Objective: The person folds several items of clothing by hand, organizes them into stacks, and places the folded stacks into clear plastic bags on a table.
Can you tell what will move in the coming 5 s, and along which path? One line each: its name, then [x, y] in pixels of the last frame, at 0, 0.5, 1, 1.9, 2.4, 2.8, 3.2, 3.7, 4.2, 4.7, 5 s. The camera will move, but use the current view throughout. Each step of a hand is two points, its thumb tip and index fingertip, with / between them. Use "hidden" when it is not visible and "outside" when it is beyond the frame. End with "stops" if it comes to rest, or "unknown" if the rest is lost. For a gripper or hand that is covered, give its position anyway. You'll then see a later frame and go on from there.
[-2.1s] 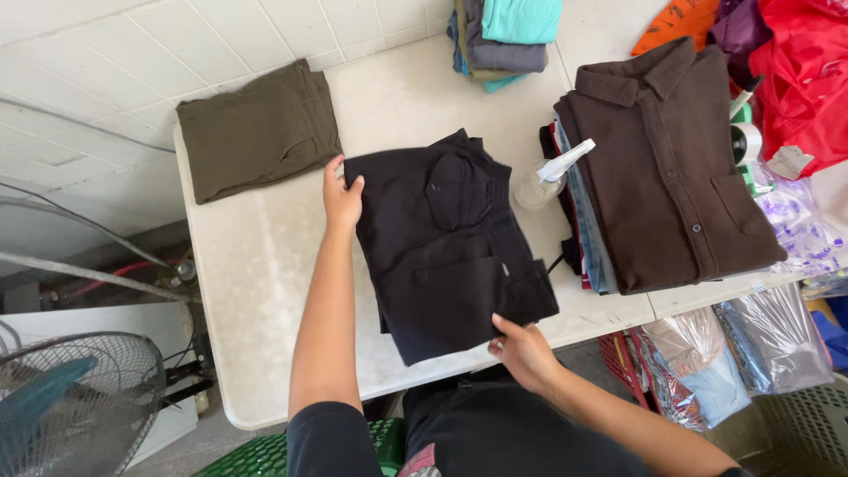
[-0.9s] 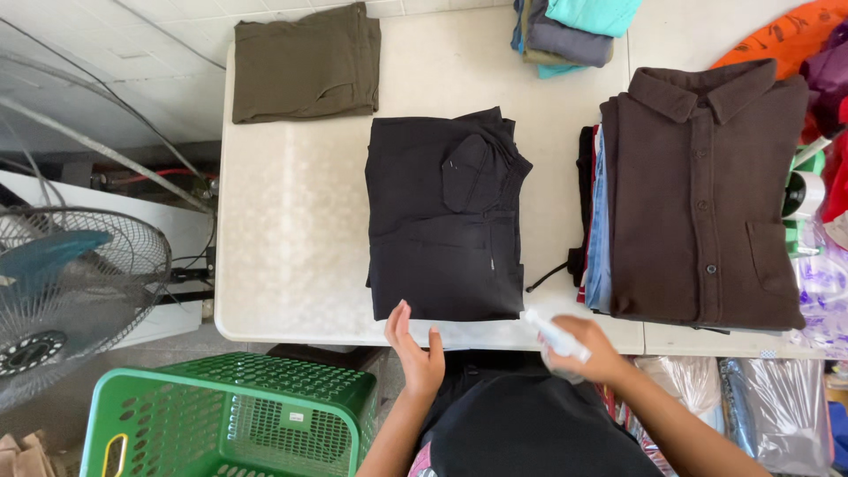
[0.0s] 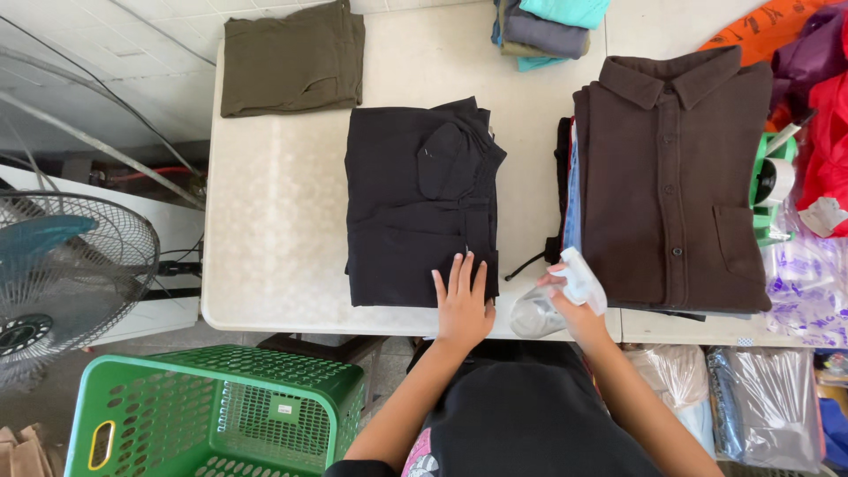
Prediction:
folded black trousers: [423, 205] [426, 189] [421, 192] [409, 189] stops
clear spray bottle: [554, 302] [548, 333] [532, 316] [517, 151] [521, 127] stops
folded olive trousers: [292, 61] [292, 61] [292, 61] [292, 61] [300, 65] [278, 141] [286, 183] stops
turquoise and grey underwear bundle: [556, 16] [556, 16] [556, 16] [556, 16] [556, 16] [556, 16] outside outside outside [407, 124] [400, 107]
khaki underwear with lettered waistband: [509, 40] [509, 40] [509, 40] [509, 40] [509, 40] [509, 40] [509, 40] [509, 40] [509, 40] [509, 40] outside
left hand: [487, 310]/[485, 271] [389, 228]/[387, 216] [410, 255]/[415, 236] [312, 159]/[306, 155] [234, 102]/[221, 109] [277, 224]/[271, 232] [328, 282]/[327, 284] [295, 213]/[304, 209] [333, 154]/[341, 144] [382, 130]/[362, 115] [372, 129]/[345, 99]
right hand: [549, 297]/[551, 278] [528, 338]/[530, 327] [514, 321]/[522, 310] [517, 162]/[561, 146] [518, 220]/[514, 215] [554, 17]/outside outside [554, 10]/outside outside [418, 151]/[416, 149] [539, 76]/[519, 18]

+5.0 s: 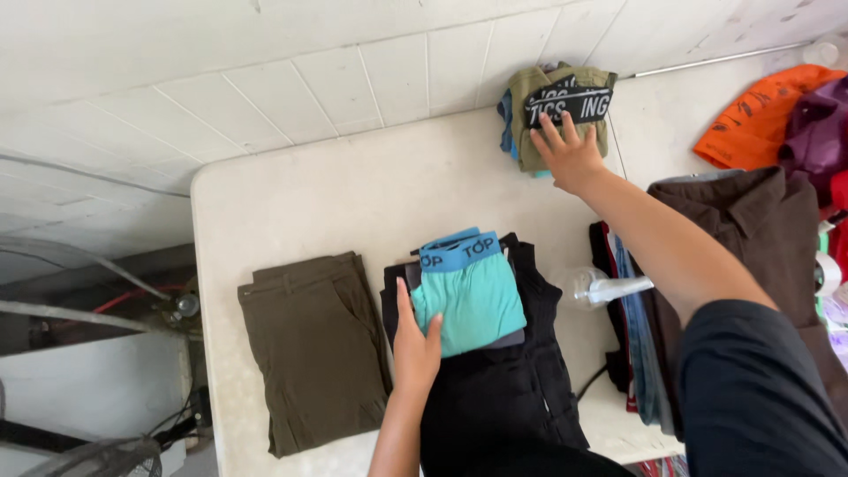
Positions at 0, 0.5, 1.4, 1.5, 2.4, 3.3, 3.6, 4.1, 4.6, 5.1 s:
khaki underwear with lettered waistband: [562, 113] [567, 100] [489, 380] [484, 372] stops
dark green and bright blue underwear bundle: [506, 122] [506, 122] [506, 122] [506, 122] [563, 116] [616, 152] [569, 356] [504, 408] [502, 418] [496, 427]
steel blue underwear with white waistband: hidden hidden hidden hidden hidden [564, 162] [564, 162] [564, 162] [564, 162] [551, 117]
left hand: [438, 321]/[394, 285] [407, 351]/[385, 323] [451, 377]/[430, 356] [451, 375]/[422, 353] [424, 396]/[399, 368] [448, 460]/[446, 436] [436, 429]/[453, 405] [502, 463]/[451, 403] [484, 422]/[472, 397] [436, 435]/[441, 395]
right hand: [564, 192]/[537, 141] [598, 116]/[592, 110] [499, 348]/[490, 356] [525, 213]/[511, 199] [560, 177]/[548, 137] [684, 160]/[654, 114] [566, 442]/[536, 419] outside [537, 303]/[517, 309] [590, 159]/[542, 136]

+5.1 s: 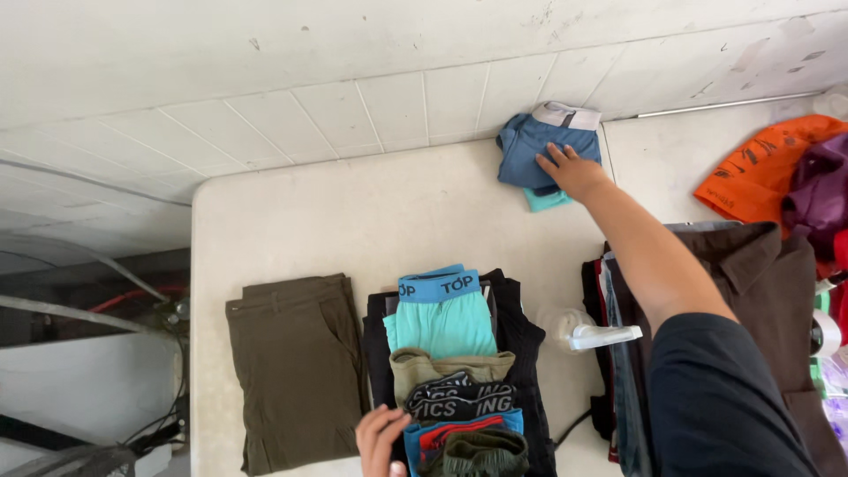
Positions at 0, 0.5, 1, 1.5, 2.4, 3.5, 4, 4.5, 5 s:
clear spray bottle: [576, 334] [576, 334] [576, 334] [576, 334] [576, 334] outside outside outside [576, 356]
folded olive trousers: [295, 374] [295, 374] [295, 374] [295, 374] [295, 374] [295, 374] [295, 374] [303, 366] [299, 415]
steel blue underwear with white waistband: [547, 148] [493, 180] [441, 341] [440, 334] stops
navy and turquoise underwear bundle: [546, 199] [546, 199] [546, 199] [549, 145] [445, 409] [450, 403] stops
left hand: [397, 468]/[410, 424] [397, 355]/[424, 330] [406, 359]/[374, 315] [378, 382]/[361, 357] [418, 433]/[380, 390] outside outside [262, 454]/[242, 461] outside/[285, 475]
right hand: [587, 191]/[540, 165] [569, 157]/[554, 156] [462, 301]/[452, 291] [545, 175]/[544, 145] [492, 474]/[446, 450] outside outside outside/[646, 465] [554, 350]/[611, 327]

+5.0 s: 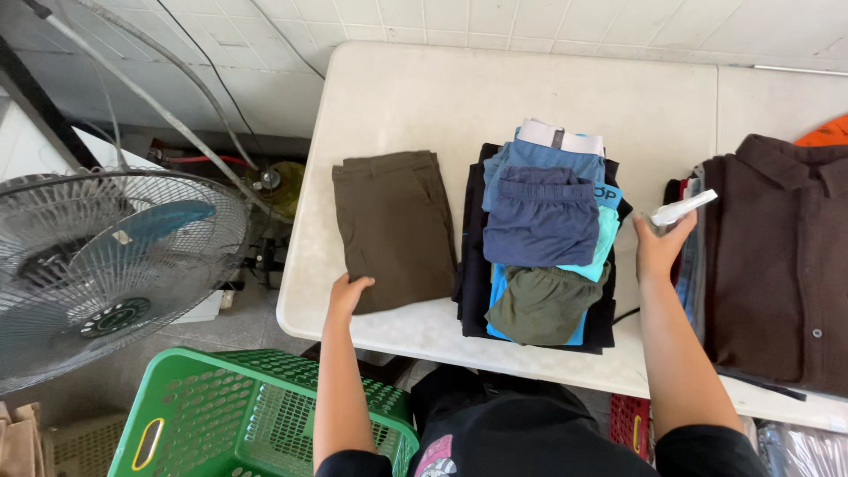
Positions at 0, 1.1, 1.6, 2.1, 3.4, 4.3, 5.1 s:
clear spray bottle: [656, 225] [773, 209] [773, 209] [765, 231] outside outside outside
folded olive trousers: [394, 232] [535, 180] [551, 245] [561, 246] [537, 248] [635, 260] [549, 241]
left hand: [383, 287]/[366, 282] [449, 295]/[449, 228] [492, 291]/[469, 268] [586, 257]/[579, 219] [604, 182]/[624, 180] [652, 207]/[688, 224] [450, 275]/[442, 257]
right hand: [632, 225]/[694, 209] [647, 260]/[678, 171] [624, 281]/[635, 256] [657, 222]/[693, 207] [682, 406]/[669, 392] [688, 398]/[682, 390] [675, 384]/[677, 377]

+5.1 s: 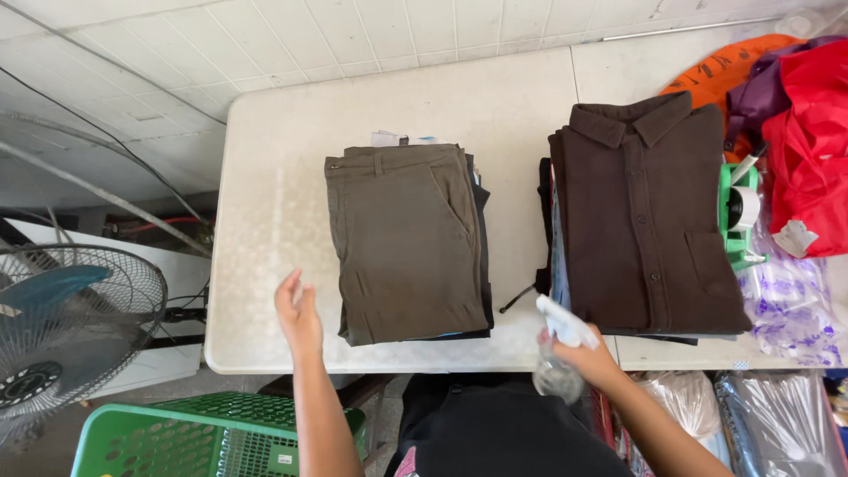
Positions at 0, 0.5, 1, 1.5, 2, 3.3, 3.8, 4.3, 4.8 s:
folded black trousers: [484, 258] [488, 302] [384, 282] [426, 276] stops
clear spray bottle: [560, 355] [520, 385] [476, 474] [426, 462] [406, 454] [504, 284] [499, 118] [506, 128] [506, 128]
folded olive trousers: [405, 245] [410, 244] [440, 251] [438, 262] [438, 262] hidden [375, 206] stops
steel blue underwear with white waistband: [400, 139] [401, 143] [376, 171] [354, 196] [354, 196] hidden hidden [408, 316] [408, 316]
left hand: [310, 294]/[300, 279] [354, 312]/[357, 304] [406, 352]/[416, 360] [332, 376]/[334, 364] [297, 303]/[303, 299] unknown
right hand: [542, 356]/[544, 349] [539, 366]/[534, 365] [494, 466]/[493, 449] [446, 452]/[448, 448] [432, 449]/[426, 437] [492, 286]/[509, 274] [478, 124]/[508, 109] [605, 199]/[595, 173] [721, 331]/[713, 322]

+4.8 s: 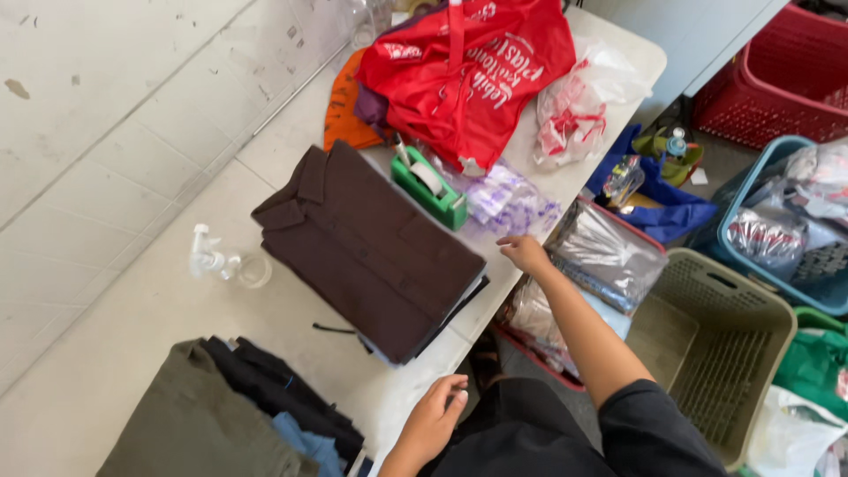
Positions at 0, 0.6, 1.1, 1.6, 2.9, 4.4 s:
purple-printed pack of plastic bags: [510, 201] [518, 169] [508, 173] [524, 201] [524, 201] hidden
clear plastic bag: hidden hidden [480, 205] [496, 205] [325, 345] outside
left hand: [465, 398]/[469, 386] [539, 279]/[541, 281] [534, 254]/[513, 231] [547, 238]/[530, 237] outside outside
right hand: [503, 255]/[497, 252] [493, 208]/[486, 196] [483, 211]/[489, 210] [526, 246]/[526, 229] [359, 437]/[334, 416] outside

